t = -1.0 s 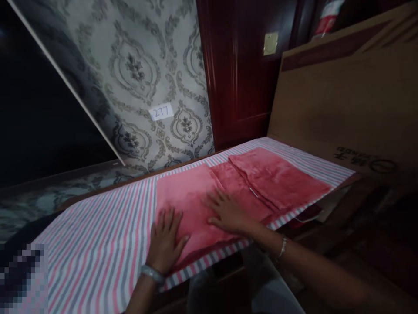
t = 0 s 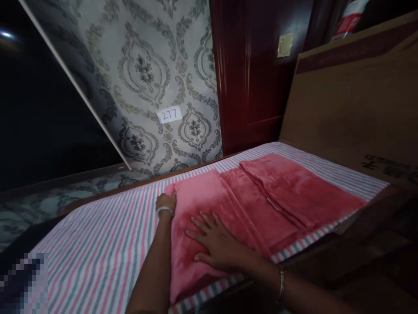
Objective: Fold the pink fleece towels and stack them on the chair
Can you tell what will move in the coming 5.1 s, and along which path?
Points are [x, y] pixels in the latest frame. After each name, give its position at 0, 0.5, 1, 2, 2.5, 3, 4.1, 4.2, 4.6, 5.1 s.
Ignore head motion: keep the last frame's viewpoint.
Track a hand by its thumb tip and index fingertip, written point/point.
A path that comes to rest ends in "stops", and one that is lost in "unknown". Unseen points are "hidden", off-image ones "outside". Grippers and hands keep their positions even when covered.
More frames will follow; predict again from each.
pink fleece towel: [248, 209] [245, 214] [237, 210] [239, 206] [243, 208] [240, 208] [243, 206] [245, 210] [241, 207] [240, 204]
right hand: [194, 264]/[185, 233] [183, 285]/[173, 259] [183, 284]/[172, 269] [256, 197]/[254, 179] [285, 213]/[269, 194] unknown

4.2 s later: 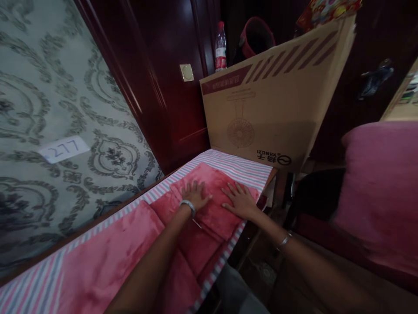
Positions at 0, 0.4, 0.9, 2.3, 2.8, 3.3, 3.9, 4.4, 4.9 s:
pink fleece towel: [185, 240] [180, 239] [179, 235] [179, 249] [138, 280] [137, 292] [129, 294] [127, 295] [121, 302]
left hand: [212, 199]/[203, 184] [214, 210]/[210, 194] [195, 195]/[188, 187] [160, 206]/[173, 200] [77, 241]/[104, 230] [105, 245]/[102, 238] [75, 284]/[77, 275] [79, 277]/[73, 267] outside
right hand: [221, 204]/[222, 189] [217, 210]/[218, 192] [210, 241]/[205, 219] [233, 190]/[235, 188] outside/[97, 301] [172, 302]/[139, 294] outside outside outside/[161, 295]

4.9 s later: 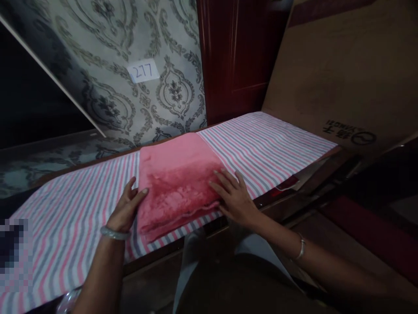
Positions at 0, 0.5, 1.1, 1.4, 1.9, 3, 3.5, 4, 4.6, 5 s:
pink fleece towel: [183, 181] [184, 180] [183, 178] [183, 184] [183, 187] [186, 187] [193, 184] [191, 180] stops
left hand: [149, 187]/[134, 177] [153, 206]/[137, 189] [175, 212]/[168, 191] [163, 203]/[163, 186] [175, 180]/[167, 167] [168, 154]/[160, 149] stops
right hand: [219, 202]/[209, 187] [215, 204]/[209, 208] [209, 196]/[202, 180] [199, 176]/[194, 170] [177, 176]/[173, 166] [178, 157]/[178, 147] [181, 143]/[182, 145] [177, 146]/[180, 146] [180, 151]/[187, 147] [181, 143]/[185, 143]

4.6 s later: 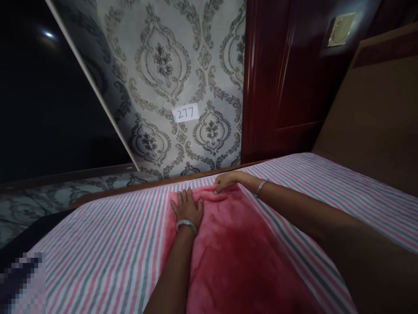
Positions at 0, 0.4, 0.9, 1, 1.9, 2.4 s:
pink fleece towel: [225, 244] [227, 243] [226, 245] [224, 246] [216, 255] [215, 257]
left hand: [199, 199]/[189, 189] [199, 199]/[188, 188] [199, 198]/[189, 189] [198, 197]/[188, 189] [206, 222]/[201, 204] [205, 270]/[202, 235]
right hand: [214, 197]/[222, 192] [215, 185]/[220, 185] [217, 183]/[215, 182] [209, 195]/[207, 184] [228, 258]/[221, 223] [237, 285]/[227, 246]

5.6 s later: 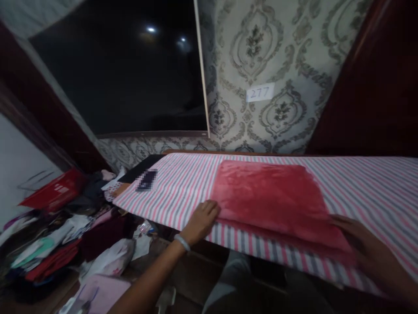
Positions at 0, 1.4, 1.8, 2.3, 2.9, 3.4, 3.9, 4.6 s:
pink fleece towel: [271, 201] [260, 191] [260, 194] [257, 195] [260, 194] [263, 190] stops
left hand: [214, 214]/[222, 210] [251, 201]/[249, 182] [254, 162]/[248, 150] [257, 173]/[249, 163] [258, 172]/[249, 162] [261, 210]/[258, 189] [261, 209]/[258, 191] [231, 207]/[230, 193]

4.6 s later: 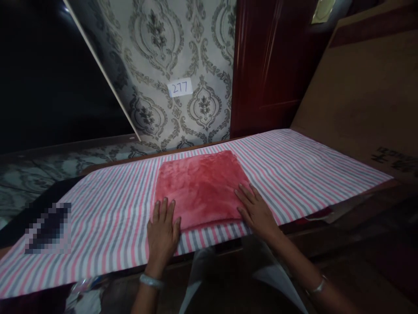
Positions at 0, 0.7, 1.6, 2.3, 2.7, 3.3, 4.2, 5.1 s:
pink fleece towel: [200, 188] [200, 189] [209, 195] [208, 199] [206, 195] [196, 189] [202, 189] [223, 200]
left hand: [177, 217]/[174, 202] [153, 200]/[150, 194] [157, 208]/[155, 197] [160, 214]/[152, 197] [159, 212]/[151, 197] [162, 201]/[151, 192] [162, 202]/[150, 192] [196, 223]/[175, 210]
right hand: [238, 206]/[233, 191] [254, 183]/[249, 176] unknown

